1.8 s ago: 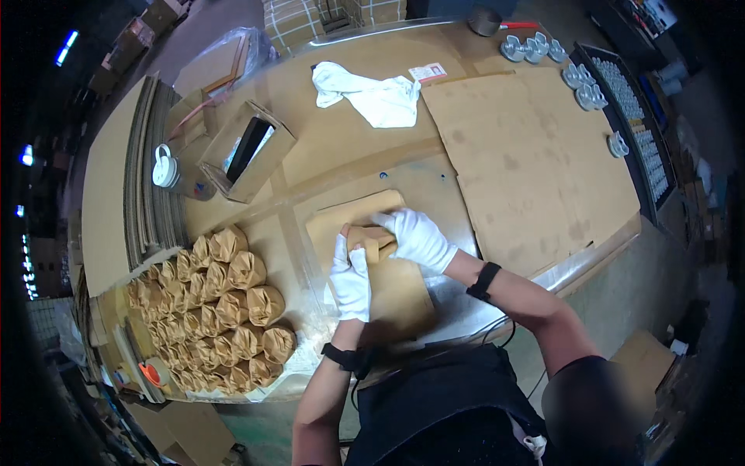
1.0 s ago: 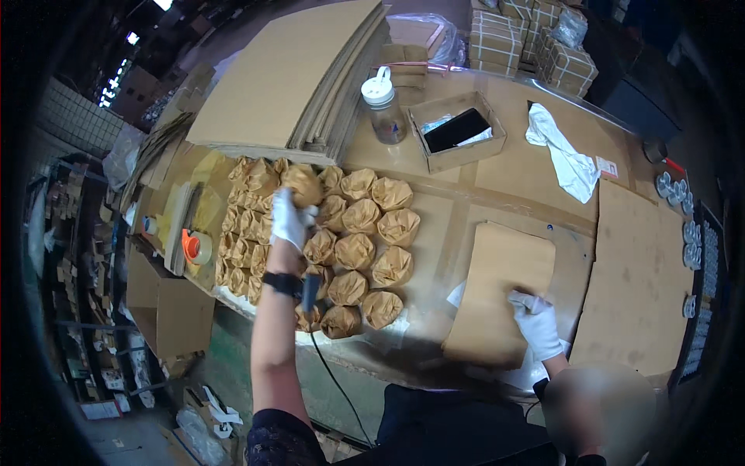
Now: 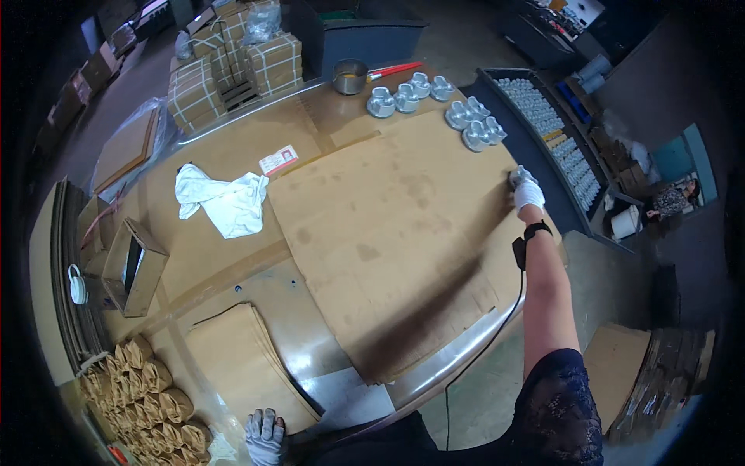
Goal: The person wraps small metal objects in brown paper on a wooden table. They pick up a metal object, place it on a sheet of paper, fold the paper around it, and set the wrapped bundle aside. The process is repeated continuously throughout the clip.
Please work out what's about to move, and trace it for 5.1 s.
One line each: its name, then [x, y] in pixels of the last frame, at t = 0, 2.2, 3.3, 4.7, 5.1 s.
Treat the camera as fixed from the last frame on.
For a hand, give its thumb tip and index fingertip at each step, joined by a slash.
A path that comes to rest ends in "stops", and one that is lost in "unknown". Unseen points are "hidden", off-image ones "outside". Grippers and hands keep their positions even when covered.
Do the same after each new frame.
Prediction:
silver metal piston: [476, 136] [476, 136] [476, 136] [373, 294] [359, 308]
silver metal piston: [492, 130] [492, 130] [492, 130] [381, 251] [378, 261]
brown wrapping paper sheet: [247, 370] [233, 355] [106, 371] stops
left hand: [286, 437]/[280, 419] [242, 350]/[226, 334] [123, 379]/[118, 378] [286, 425]/[282, 418] [293, 425]/[289, 416]
right hand: [515, 173]/[518, 174] [257, 358]/[231, 339] [348, 277]/[342, 269] [390, 279]/[391, 268] [358, 306]/[374, 295]

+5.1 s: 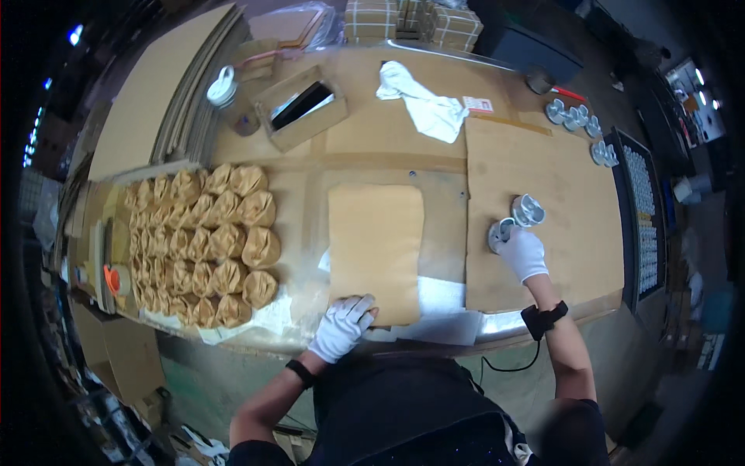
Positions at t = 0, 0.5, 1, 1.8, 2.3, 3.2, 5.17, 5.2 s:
silver metal piston: [503, 236] [361, 282] hidden hidden hidden hidden hidden hidden
brown wrapping paper sheet: [375, 254] [376, 249] [374, 238] [371, 216] [356, 216] [209, 181] stops
brown wrapping paper sheet: hidden hidden [380, 291] [380, 291] [380, 291] [380, 291] [372, 215] [373, 214]
left hand: [371, 323]/[375, 312] [367, 324]/[368, 310] [383, 242]/[370, 209] [367, 216]/[354, 200] [353, 227]/[342, 210] [348, 308]/[354, 291] [368, 213]/[356, 193] [373, 215]/[358, 195]
right hand: [491, 240]/[505, 238] [380, 273]/[374, 278] [377, 263]/[374, 215] [374, 236]/[376, 196] [372, 241]/[369, 220] [516, 207]/[525, 202] [377, 237]/[376, 194] [377, 238]/[375, 194]

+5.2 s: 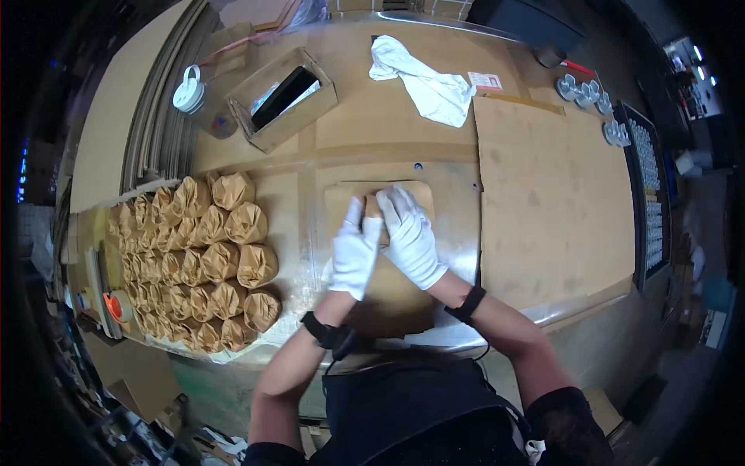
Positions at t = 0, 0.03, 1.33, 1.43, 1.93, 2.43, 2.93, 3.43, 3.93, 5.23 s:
silver metal piston: [611, 133] [611, 133] [611, 133] [611, 133] [619, 145] [550, 189] [524, 222] [401, 285] hidden hidden
silver metal piston: [623, 136] [623, 136] [623, 136] [623, 136] [632, 142] [567, 161] [548, 198] stops
brown wrapping paper sheet: [377, 216] [378, 214] [230, 188] stops
brown wrapping paper sheet: [390, 291] [390, 291] [390, 291] [390, 291] [390, 291] [390, 291] [390, 291] [382, 254] [400, 247] [332, 243]
left hand: [372, 215]/[357, 192] [378, 217]/[360, 194] [346, 317]/[344, 295] [372, 334]/[376, 308] [366, 349]/[363, 316] [374, 333]/[386, 313] [390, 332]/[391, 322] [384, 308]/[386, 297] [393, 262]/[385, 223] [318, 250]/[313, 230]
right hand: [384, 240]/[381, 194] [385, 240]/[380, 196] [616, 161]/[616, 161] [622, 156]/[624, 156] [623, 140]/[624, 138] [555, 179]/[563, 179] [519, 227]/[534, 226] [396, 281]/[406, 266] [409, 273]/[402, 223] [360, 283]/[343, 266]

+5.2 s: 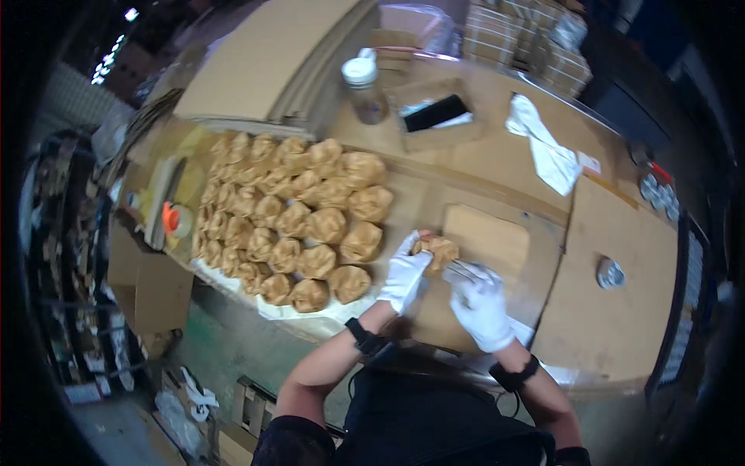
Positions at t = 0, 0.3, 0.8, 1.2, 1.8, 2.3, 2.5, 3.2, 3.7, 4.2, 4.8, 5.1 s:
silver metal piston: [610, 274] [610, 274] [610, 274] [610, 274] [610, 274] [610, 274] [608, 274] [478, 318] hidden hidden hidden hidden
brown wrapping paper sheet: [436, 253] [250, 192] [317, 201] [267, 150] [243, 149] hidden hidden hidden hidden hidden hidden hidden
brown wrapping paper sheet: [483, 250] [483, 250] [483, 250] [483, 250] [483, 250] [483, 250] [483, 250] [484, 285] [494, 274] [491, 255] [485, 255] [459, 248]
left hand: [426, 253]/[428, 235] [236, 191]/[243, 195] [326, 214]/[325, 200] [270, 164]/[269, 151] [248, 151]/[245, 156] [361, 253]/[363, 239] [450, 347]/[465, 332] [434, 352]/[444, 343] [492, 278]/[495, 251] [475, 254]/[479, 231] [470, 257]/[465, 233] [443, 252]/[443, 235]
right hand: [458, 292]/[451, 272] [512, 276]/[509, 270] [519, 285]/[520, 276] [540, 306]/[537, 299] [545, 303]/[543, 302] [596, 291]/[603, 290] [604, 283]/[612, 275] [479, 317]/[470, 311] [477, 300]/[493, 259] [487, 272]/[502, 236] [492, 276]/[495, 259] [460, 286]/[457, 265]

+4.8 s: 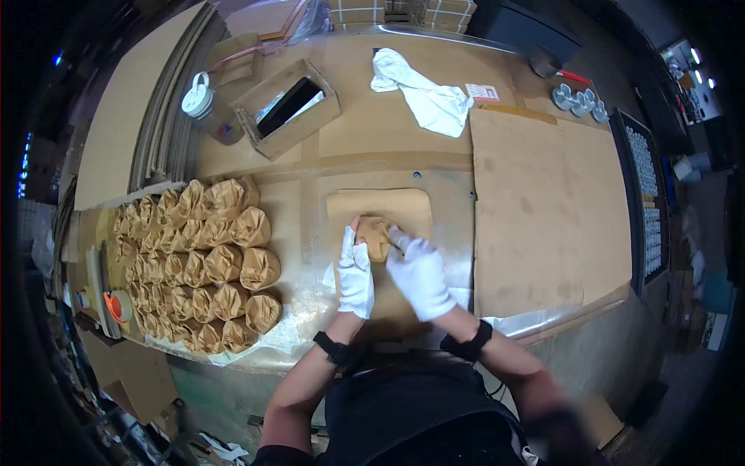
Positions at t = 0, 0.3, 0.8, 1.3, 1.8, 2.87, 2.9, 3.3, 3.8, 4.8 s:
silver metal piston: [563, 97] [563, 97] [563, 97] [563, 97] [567, 101] [531, 175] stops
silver metal piston: [579, 105] [579, 105] [579, 105] [579, 105] [583, 107] [537, 147] stops
silver metal piston: [588, 99] [588, 99] [588, 99] [588, 99] [588, 99] [587, 106] [587, 106] [592, 145] [516, 252] hidden
silver metal piston: [598, 111] [598, 111] [598, 111] [598, 111] [598, 111] [604, 111] [605, 110] [609, 141] [542, 224] [545, 228]
brown wrapping paper sheet: [375, 238] [345, 240] [145, 243] hidden hidden hidden hidden hidden hidden hidden
brown wrapping paper sheet: [387, 297] [387, 297] [387, 297] [387, 297] [387, 297] [387, 297] [387, 297] [387, 297] [387, 297] [366, 256]
left hand: [366, 241]/[354, 218] [337, 246]/[331, 229] [150, 252]/[147, 252] [369, 311]/[374, 300] [373, 321]/[373, 292] [367, 334]/[369, 304] [366, 333]/[370, 303] [369, 352]/[370, 327] [374, 331]/[380, 324] [361, 248]/[353, 235]
right hand: [398, 253]/[395, 234] [362, 277]/[350, 257] [450, 249]/[447, 244] [586, 161]/[585, 161] [571, 106]/[573, 107] [591, 102]/[597, 108] [592, 103]/[600, 109] [602, 141]/[602, 136] [527, 243]/[539, 241] [383, 281]/[375, 250]

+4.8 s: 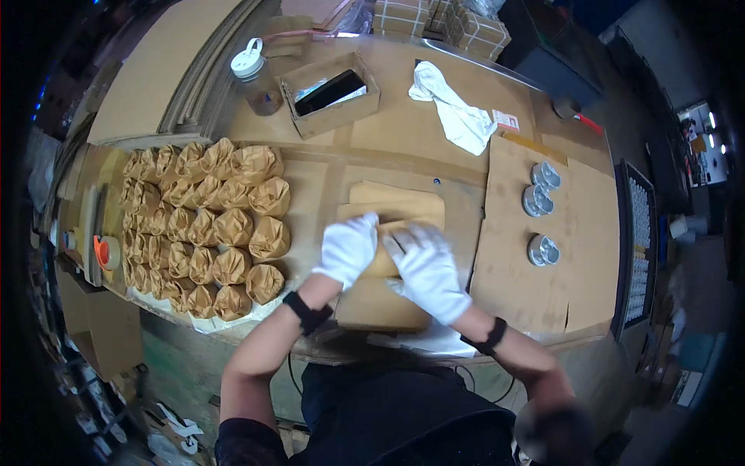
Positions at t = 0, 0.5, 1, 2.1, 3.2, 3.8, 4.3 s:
silver metal piston: [542, 250] [542, 250] [542, 250] [542, 250] [425, 280] [425, 283] [392, 291]
brown wrapping paper sheet: [382, 245] [392, 226] [393, 227] [166, 196] stops
brown wrapping paper sheet: [382, 303] [382, 303] [382, 303] [382, 303] [382, 303] [382, 303] [392, 254]
left hand: [375, 239]/[369, 225] [387, 233]/[377, 209] [387, 234]/[377, 227] [160, 205]/[157, 200] [379, 328]/[384, 321] [374, 330]/[378, 320] [372, 329]/[369, 320]
right hand: [391, 273]/[392, 241] [393, 245]/[397, 202] [385, 244]/[394, 212] [421, 257]/[414, 253] [424, 281]/[418, 274] [424, 281]/[419, 276] [390, 299]/[385, 288]

